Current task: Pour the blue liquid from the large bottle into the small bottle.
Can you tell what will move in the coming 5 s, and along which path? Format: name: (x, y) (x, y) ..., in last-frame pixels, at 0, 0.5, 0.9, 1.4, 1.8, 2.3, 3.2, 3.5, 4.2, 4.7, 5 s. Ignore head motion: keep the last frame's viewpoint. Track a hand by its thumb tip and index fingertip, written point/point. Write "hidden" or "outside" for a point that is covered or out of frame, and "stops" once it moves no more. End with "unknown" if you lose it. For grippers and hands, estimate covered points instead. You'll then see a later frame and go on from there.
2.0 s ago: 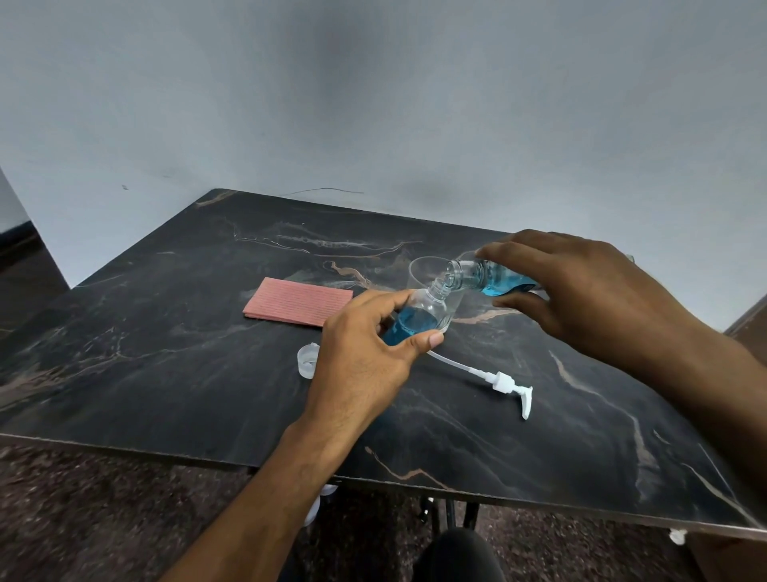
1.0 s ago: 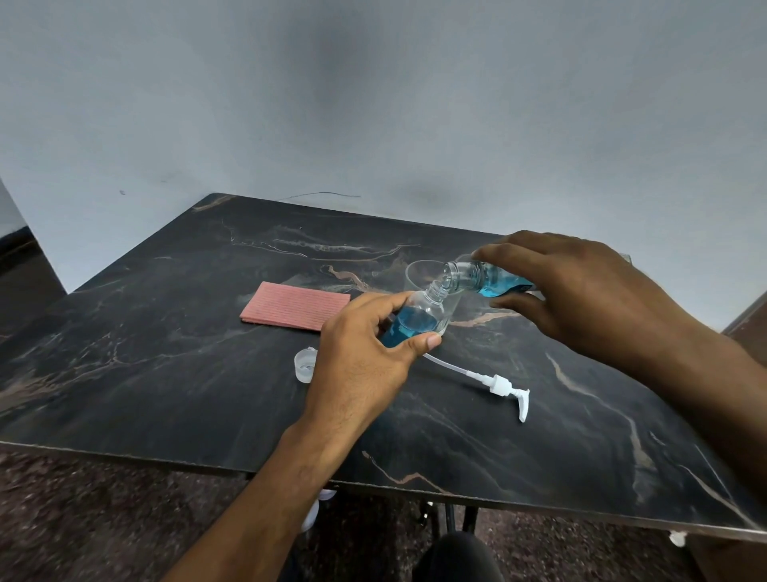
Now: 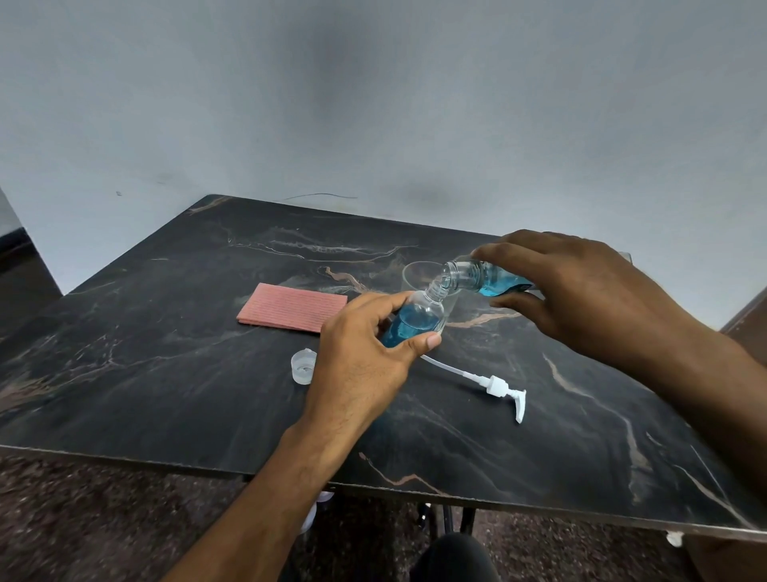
right hand: (499, 298)/(478, 256) (498, 300)/(476, 257) (496, 300)/(477, 258) (497, 301)/(478, 257) (497, 300)/(477, 257) (496, 300)/(478, 256) (501, 300)/(483, 255) (502, 303)/(482, 259) (492, 305)/(478, 255) (477, 310)/(473, 251) (474, 313)/(471, 254)

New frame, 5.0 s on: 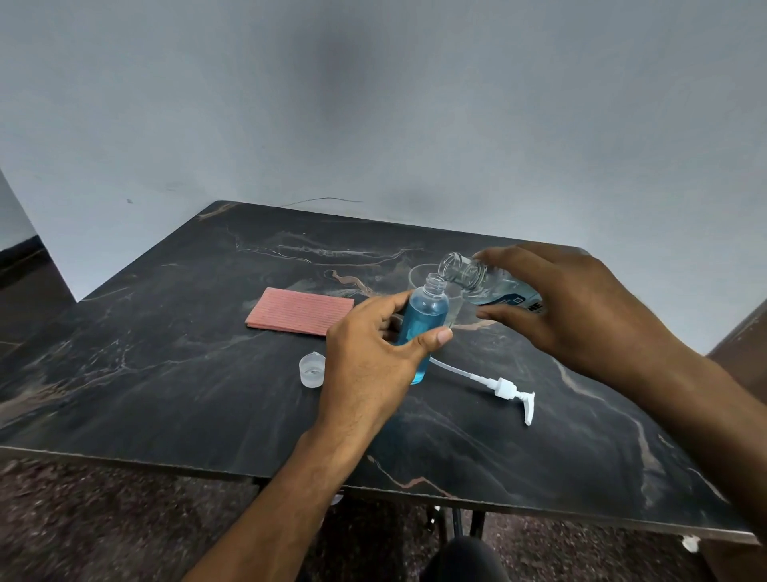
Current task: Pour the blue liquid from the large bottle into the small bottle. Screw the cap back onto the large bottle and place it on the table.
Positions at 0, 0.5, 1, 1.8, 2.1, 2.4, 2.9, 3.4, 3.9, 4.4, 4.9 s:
large Listerine mouthwash bottle: (505, 289) (515, 305) (473, 356) (472, 369) stops
small clear plastic bottle: (421, 325) (413, 329) (396, 353) (406, 366) (404, 371) (405, 372) (420, 373) stops
translucent plastic bottle cap: (312, 370) (312, 370) (312, 370) (312, 370) (312, 370) (312, 370) (312, 370) (312, 370) (314, 360) (501, 281) (542, 277)
left hand: (447, 330)/(421, 287) (436, 336)/(414, 293) (408, 355)/(389, 316) (414, 373)/(390, 328) (414, 378)/(387, 335) (420, 397)/(385, 342) (329, 375)/(306, 339) (331, 370)/(310, 331) (326, 361)/(307, 326) (474, 279)/(448, 239) (537, 343)/(473, 261)
right hand: (481, 315)/(477, 256) (483, 306)/(502, 256) (464, 333)/(481, 302) (461, 361)/(482, 314) (452, 377)/(474, 319) (461, 390)/(495, 311) (503, 364)/(524, 313) (489, 378)/(516, 315) (530, 338)/(568, 289) (495, 336)/(480, 237) (533, 288)/(512, 244)

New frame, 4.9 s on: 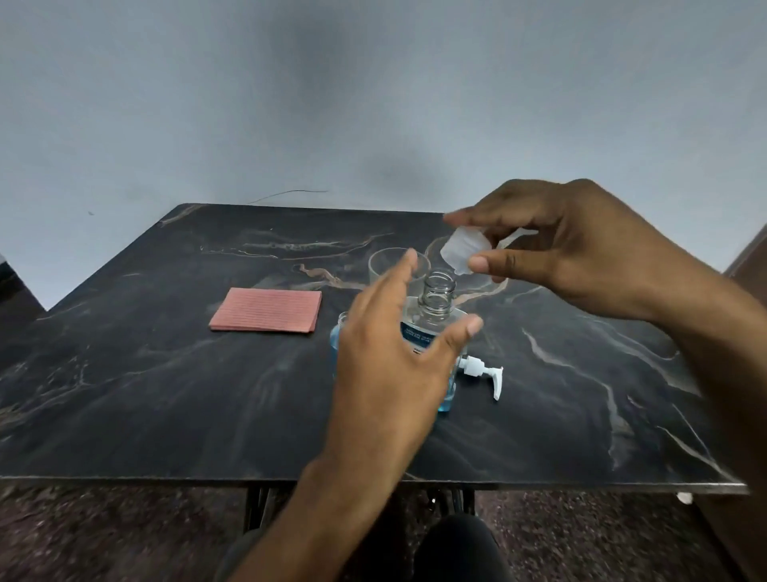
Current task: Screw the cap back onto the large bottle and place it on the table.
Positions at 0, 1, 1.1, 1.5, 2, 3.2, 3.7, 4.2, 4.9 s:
translucent plastic bottle cap: (465, 250) (436, 280) (435, 281) (427, 282) (428, 280) hidden (432, 289) stops
left hand: (480, 318)/(413, 240) (484, 328)/(410, 280) (482, 327)/(411, 277) (482, 327)/(416, 280) (481, 327)/(420, 280) (481, 328)/(422, 281) stops
right hand: (471, 262)/(449, 218) (453, 287)/(406, 265) (451, 290)/(404, 267) (423, 298)/(432, 284) (413, 301)/(442, 281) unknown

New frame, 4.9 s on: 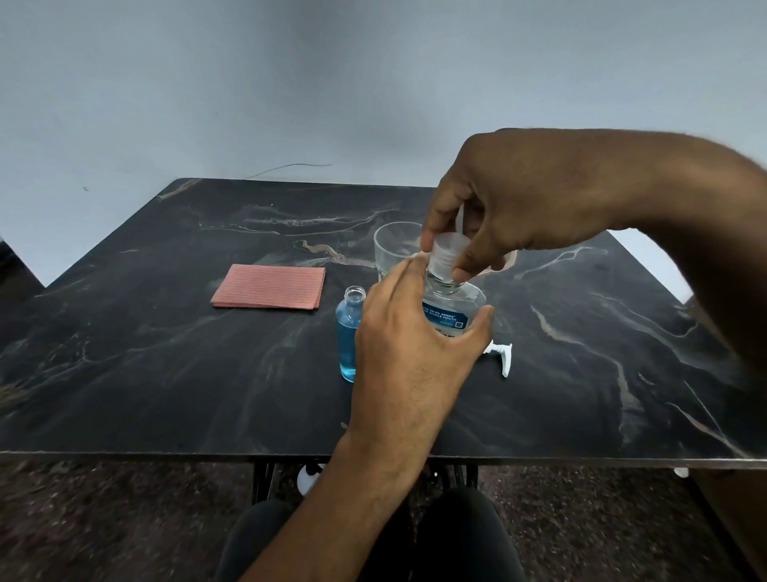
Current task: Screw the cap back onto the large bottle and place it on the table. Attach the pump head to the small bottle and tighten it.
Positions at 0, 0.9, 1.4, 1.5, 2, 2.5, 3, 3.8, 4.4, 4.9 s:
large Listerine mouthwash bottle: (449, 319) (442, 324) (433, 333) (432, 333) (490, 268) (493, 247) (475, 250) stops
translucent plastic bottle cap: (447, 256) (445, 256) (449, 259) (450, 258) (518, 180) (511, 189) (497, 188) stops
white pump head with dip tube: (496, 349) (496, 349) (496, 349) (496, 349) (496, 349) (496, 349) (496, 349) (479, 341) (461, 231) (410, 198)
left hand: (494, 303)/(437, 256) (491, 320)/(422, 243) (361, 359)/(325, 309) (366, 364)/(329, 310) (374, 361)/(325, 305) (381, 359)/(333, 302) (380, 355)/(346, 304) (378, 347)/(350, 305) stops
right hand: (443, 285)/(425, 261) (430, 286)/(429, 263) (432, 303)/(434, 272) (432, 301)/(439, 275) (501, 215)/(495, 200) (502, 214)/(492, 194) (492, 206)/(499, 145) (470, 356)/(465, 324) (489, 250)/(465, 222) (458, 229)/(451, 190)

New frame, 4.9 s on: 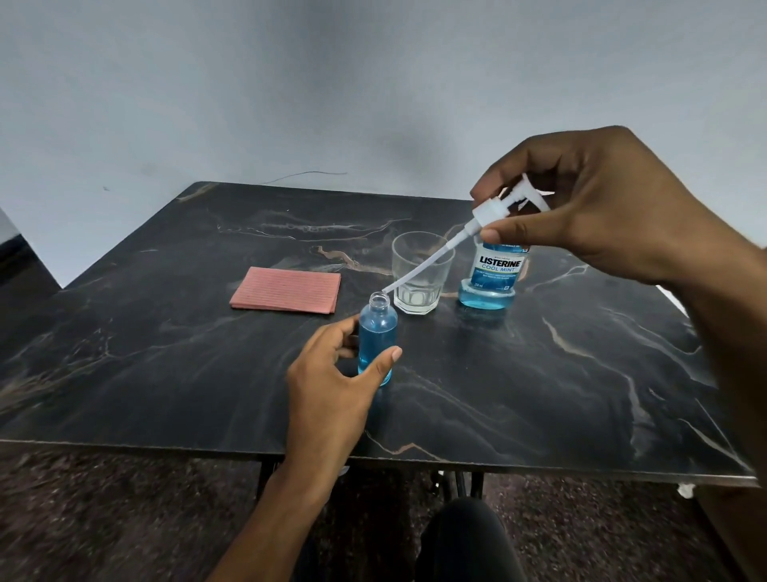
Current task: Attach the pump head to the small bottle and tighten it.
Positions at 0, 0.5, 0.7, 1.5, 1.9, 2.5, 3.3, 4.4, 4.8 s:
white pump head with dip tube: (489, 214) (465, 199) (463, 190) (446, 189) (404, 245) (389, 294) (390, 291) (391, 289) (389, 296)
right hand: (484, 240)/(479, 204) (461, 225)/(450, 162) (458, 216)/(448, 146) (445, 213)/(423, 125) (407, 267)/(375, 192) (389, 309)/(354, 253) (373, 313)/(370, 258) (391, 304)/(385, 290) (386, 308)/(389, 295)

